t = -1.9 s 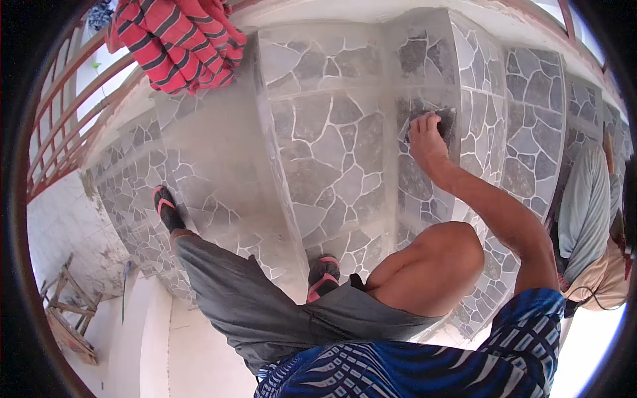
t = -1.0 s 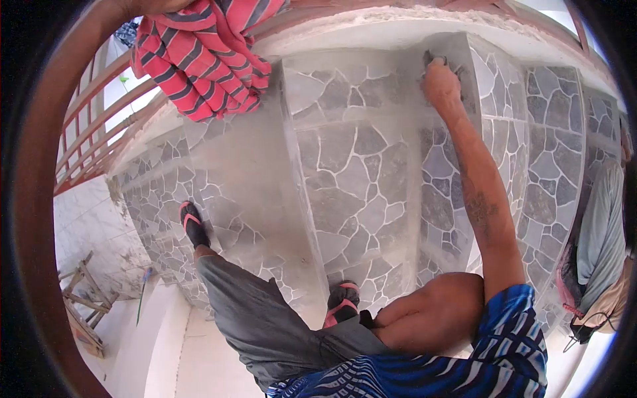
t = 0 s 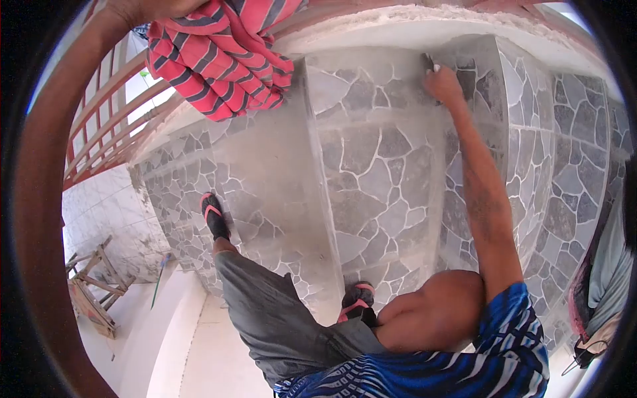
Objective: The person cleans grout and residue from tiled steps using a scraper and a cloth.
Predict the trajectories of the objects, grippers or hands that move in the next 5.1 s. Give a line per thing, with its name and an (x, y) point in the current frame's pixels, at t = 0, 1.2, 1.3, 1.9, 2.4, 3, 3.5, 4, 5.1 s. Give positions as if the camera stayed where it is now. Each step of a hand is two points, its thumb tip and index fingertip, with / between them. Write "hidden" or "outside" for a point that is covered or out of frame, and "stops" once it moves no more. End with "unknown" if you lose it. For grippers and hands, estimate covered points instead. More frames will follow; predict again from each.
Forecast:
red striped cloth: (221, 56) (228, 51) (229, 49) (229, 49) (239, 41) (244, 36) (245, 33) stops
metal scraper: (429, 64) (367, 64) (364, 73) (354, 70) (388, 73) (409, 70) (404, 65) (399, 82) (380, 64)
right hand: (427, 77)/(428, 81) (381, 73)/(369, 60) (378, 83)/(368, 70) (366, 76)/(357, 62) (402, 84)/(391, 67) (424, 79)/(416, 63) (415, 78)/(412, 65) (416, 85)/(411, 75) (395, 77)/(389, 65)

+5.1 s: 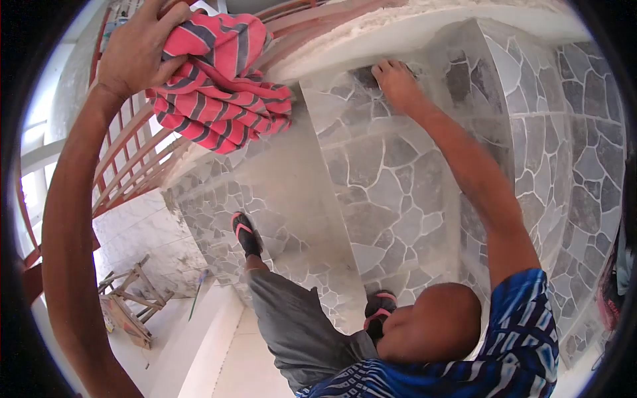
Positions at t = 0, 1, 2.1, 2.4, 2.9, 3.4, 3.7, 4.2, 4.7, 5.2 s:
red striped cloth: (217, 83) (217, 83) (213, 87) (213, 87) (214, 86) (213, 91) (215, 88) (217, 92) (223, 92) (216, 106)
metal scraper: (370, 75) (415, 63) (417, 66) (413, 61) (382, 65) (352, 79) (326, 93) (422, 93) (318, 155) (291, 166)
right hand: (387, 85)/(380, 74) (422, 73)/(419, 65) (416, 82)/(419, 81) (407, 78)/(413, 77) (373, 95)/(375, 93) (376, 316)/(372, 310) (372, 322)/(365, 318) (394, 353)/(385, 351) (406, 362)/(399, 358) (383, 369)/(375, 359)

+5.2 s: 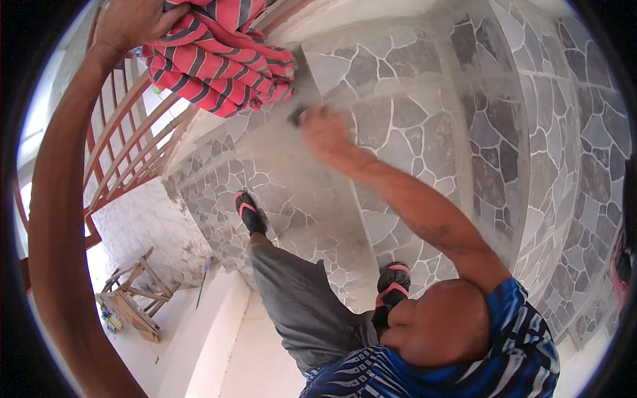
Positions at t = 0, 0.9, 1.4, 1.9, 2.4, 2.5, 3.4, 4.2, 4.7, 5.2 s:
red striped cloth: (217, 55) (217, 58) (222, 65) (226, 65) (231, 65) (232, 65) (236, 66) stops
metal scraper: (298, 116) (359, 168) (306, 201) (452, 223) (366, 243) (398, 239) (433, 235) (438, 212) (472, 222) (466, 214)
left hand: (182, 8)/outside outside outside outside outside outside outside outside stops
right hand: (410, 343)/(400, 332) (356, 182)/(365, 174) (310, 222)/(312, 212) (443, 238)/(451, 228) (349, 254)/(363, 249) (372, 244)/(380, 242) (413, 235)/(416, 236) (425, 218)/(427, 219) (452, 218)/(451, 218) (450, 214)/(449, 215)

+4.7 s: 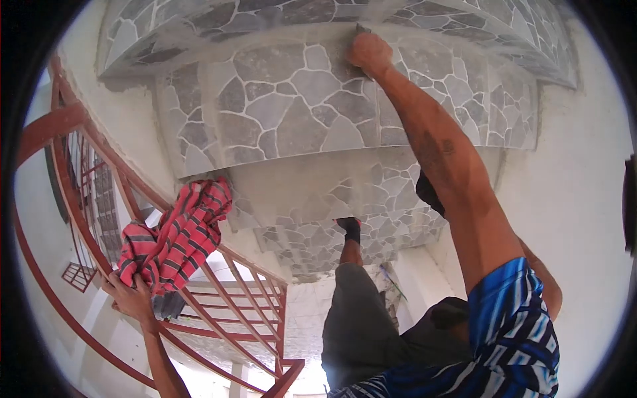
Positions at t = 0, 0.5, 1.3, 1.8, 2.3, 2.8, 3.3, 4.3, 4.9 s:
metal scraper: (361, 31) (351, 37) (405, 43) (406, 52) (395, 67) (409, 88) (411, 109) (392, 55) (353, 159)
right hand: (349, 56)/(353, 55) (345, 58)/(351, 56) (405, 64)/(402, 55) (401, 58)/(407, 69) (392, 79)/(402, 79) (398, 100)/(406, 97) (401, 120)/(414, 123) (401, 64)/(398, 53) (370, 167)/(358, 154)

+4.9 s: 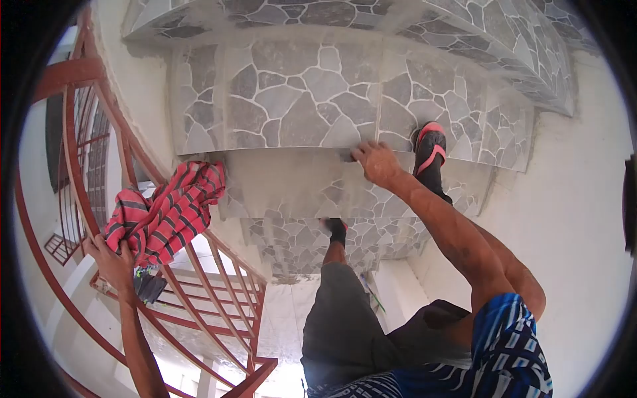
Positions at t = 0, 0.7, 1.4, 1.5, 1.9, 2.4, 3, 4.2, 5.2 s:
red striped cloth: (163, 215) (163, 220) (169, 229) (168, 228) (203, 238) (476, 129) (484, 110) (473, 114) (449, 109)
metal scraper: (350, 156) (318, 178) (384, 227) (379, 245) (433, 250) (461, 205) (506, 168) (485, 210) (490, 211)
left hand: (116, 239)/(100, 234) (117, 239)/(103, 235) (114, 241)/(99, 240) (112, 240)/(97, 238) (148, 271)/(137, 255) (493, 95)/(493, 70) (483, 118)/(494, 97) (493, 132)/(500, 117) (452, 118)/(460, 104)
right hand: (366, 166)/(356, 153) (329, 187)/(325, 175) (387, 241)/(383, 222) (384, 257)/(379, 241) (431, 262)/(433, 244) (463, 223)/(463, 206) (505, 189)/(504, 176) (488, 224)/(487, 212) (493, 224)/(490, 219)

